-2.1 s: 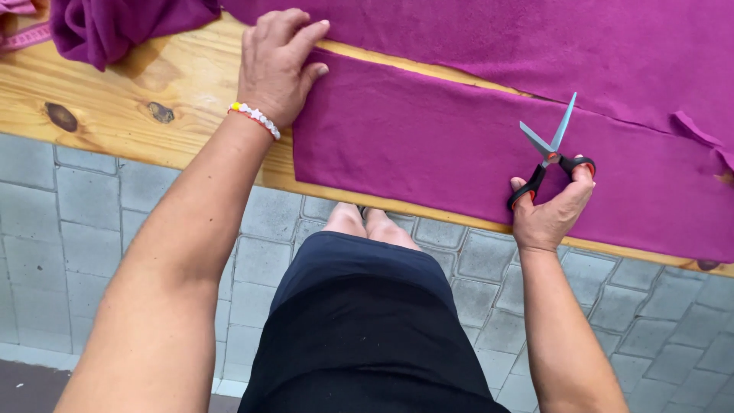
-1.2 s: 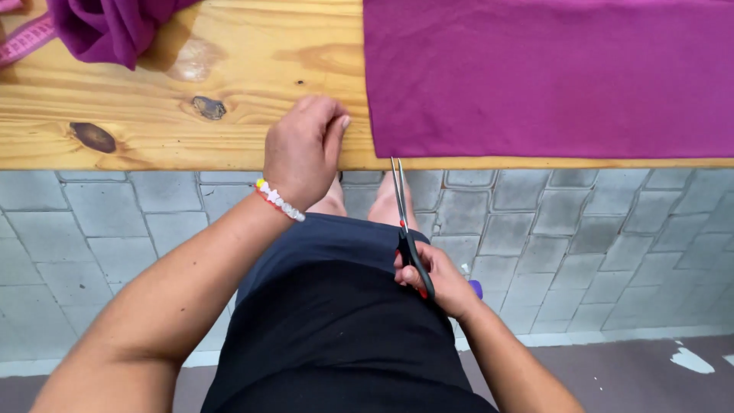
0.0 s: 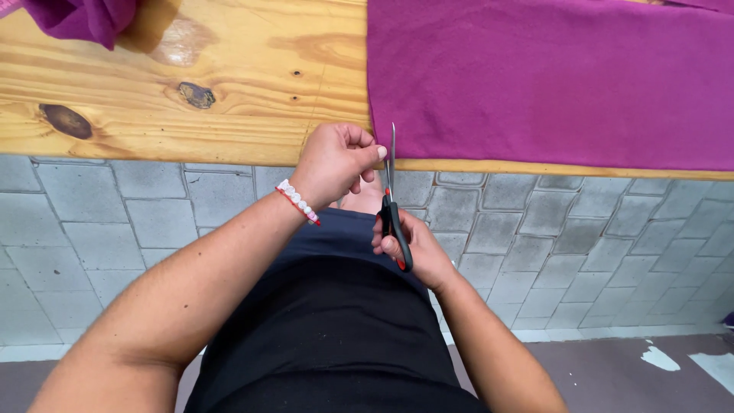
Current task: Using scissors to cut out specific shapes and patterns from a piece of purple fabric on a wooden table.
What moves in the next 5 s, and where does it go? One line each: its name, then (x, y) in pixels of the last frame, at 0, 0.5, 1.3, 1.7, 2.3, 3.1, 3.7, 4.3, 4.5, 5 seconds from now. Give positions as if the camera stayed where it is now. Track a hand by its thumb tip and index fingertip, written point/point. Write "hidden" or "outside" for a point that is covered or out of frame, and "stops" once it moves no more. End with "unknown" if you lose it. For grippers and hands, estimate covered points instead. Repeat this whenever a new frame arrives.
black and red scissors: (389, 200) (387, 187) (384, 189) (384, 189) (382, 186) (385, 176) (386, 167) (386, 155) (388, 153) (388, 145)
right hand: (376, 238)/(375, 227) (371, 225)/(372, 213) (362, 223)/(371, 221) (359, 221)/(369, 221) (360, 219)/(372, 225) (362, 207)/(373, 216) (364, 197)/(374, 210) (364, 185)/(374, 204) (365, 184)/(376, 204) (365, 176)/(377, 199)

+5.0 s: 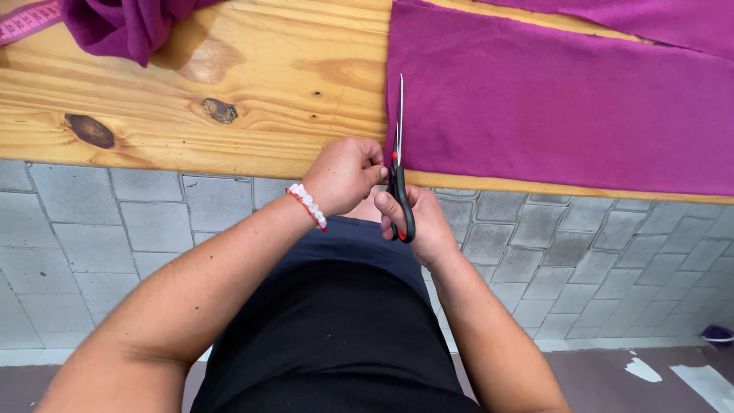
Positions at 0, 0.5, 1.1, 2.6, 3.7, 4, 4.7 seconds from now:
black and red scissors: (397, 162) (398, 155) (398, 153) (401, 127) (406, 116) (405, 112) (407, 101)
long purple fabric panel: (568, 108) (570, 106) (572, 105) (581, 108) (587, 111) stops
left hand: (382, 171)/(380, 175) (381, 172)/(380, 177) (382, 107)/(384, 109) (397, 91)/(390, 101) (404, 59)/(388, 76) stops
right hand: (374, 191)/(384, 212) (376, 179)/(381, 206) (377, 180)/(384, 209) (380, 158)/(385, 186) (388, 146)/(388, 173) (385, 141)/(389, 169) (385, 132)/(389, 161)

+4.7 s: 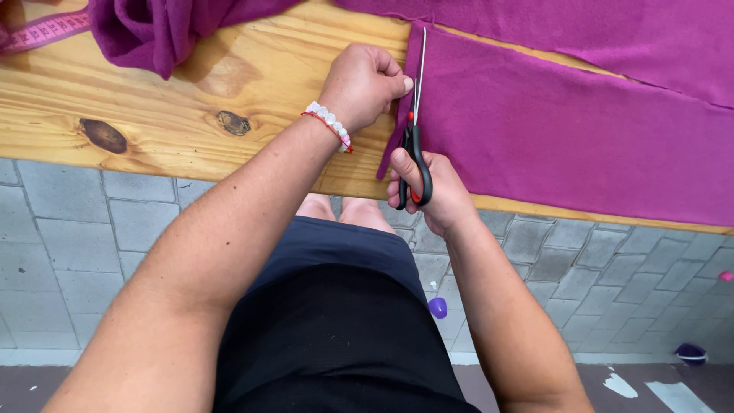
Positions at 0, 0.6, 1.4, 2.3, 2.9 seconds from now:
black and red scissors: (413, 122) (412, 123) (414, 113) (419, 93) (420, 85)
left hand: (411, 82)/(396, 92) (413, 48)/(405, 58) (414, 52)/(404, 65) stops
right hand: (392, 150)/(392, 176) (389, 150)/(395, 180) (392, 141)/(395, 172) (399, 120)/(396, 153) (401, 111)/(397, 146)

